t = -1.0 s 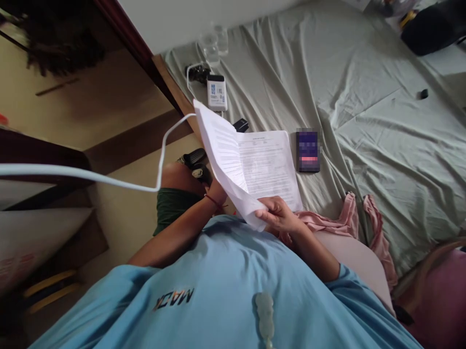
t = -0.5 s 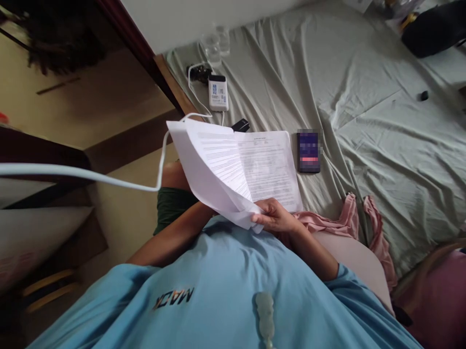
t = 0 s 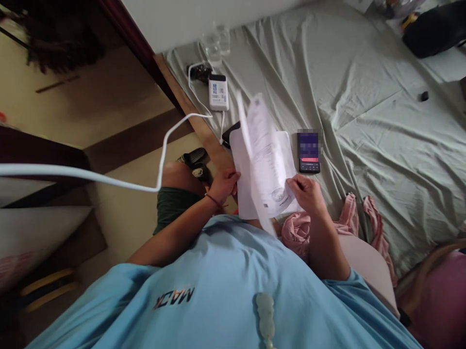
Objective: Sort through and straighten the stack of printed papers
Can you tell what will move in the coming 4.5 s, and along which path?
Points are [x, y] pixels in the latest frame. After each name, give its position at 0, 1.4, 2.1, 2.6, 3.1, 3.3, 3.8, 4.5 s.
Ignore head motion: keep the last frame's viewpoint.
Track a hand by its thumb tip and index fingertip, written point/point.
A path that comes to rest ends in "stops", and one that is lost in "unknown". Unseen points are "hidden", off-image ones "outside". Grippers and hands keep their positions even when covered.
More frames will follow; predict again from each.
stack of printed white papers: [264, 170] [270, 176] [264, 179] [266, 183] [267, 187] [264, 192] [257, 192] [262, 189]
black stapler: [230, 134] [230, 134] [230, 134] [230, 134] [230, 134] [230, 134] [230, 134] [241, 125]
left hand: [241, 173]/[243, 178] [239, 178]/[238, 182] [234, 146]/[237, 151] [235, 145]/[237, 147] [234, 150]/[231, 153] [232, 154]/[227, 156] [225, 148]/[223, 151] [238, 135]/[229, 138]
right hand: [288, 181]/[293, 191] [294, 173]/[289, 169] [287, 174]/[283, 179] [293, 171]/[291, 182] [290, 173]/[290, 184] [285, 175]/[285, 186] [278, 174]/[278, 185] [285, 173]/[281, 182]

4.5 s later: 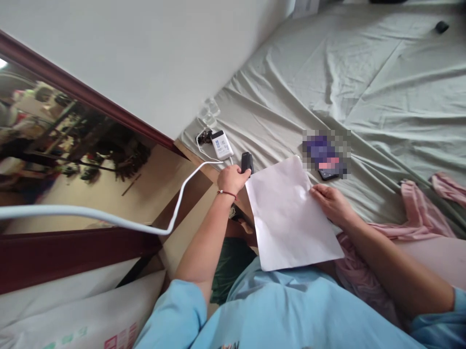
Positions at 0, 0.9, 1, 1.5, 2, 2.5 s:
stack of printed white papers: [291, 214] [293, 212] [294, 212] [313, 206] [296, 206] [287, 200]
left hand: [248, 171]/[242, 177] [249, 168]/[245, 180] [249, 168]/[245, 180] [255, 195]/[264, 197] [259, 205]/[259, 208] [253, 203]/[254, 205]
right hand: [307, 189]/[309, 199] [310, 187]/[311, 197] [310, 187]/[312, 198] [337, 183]/[335, 189] [323, 180]/[322, 189] [313, 188]/[314, 190]

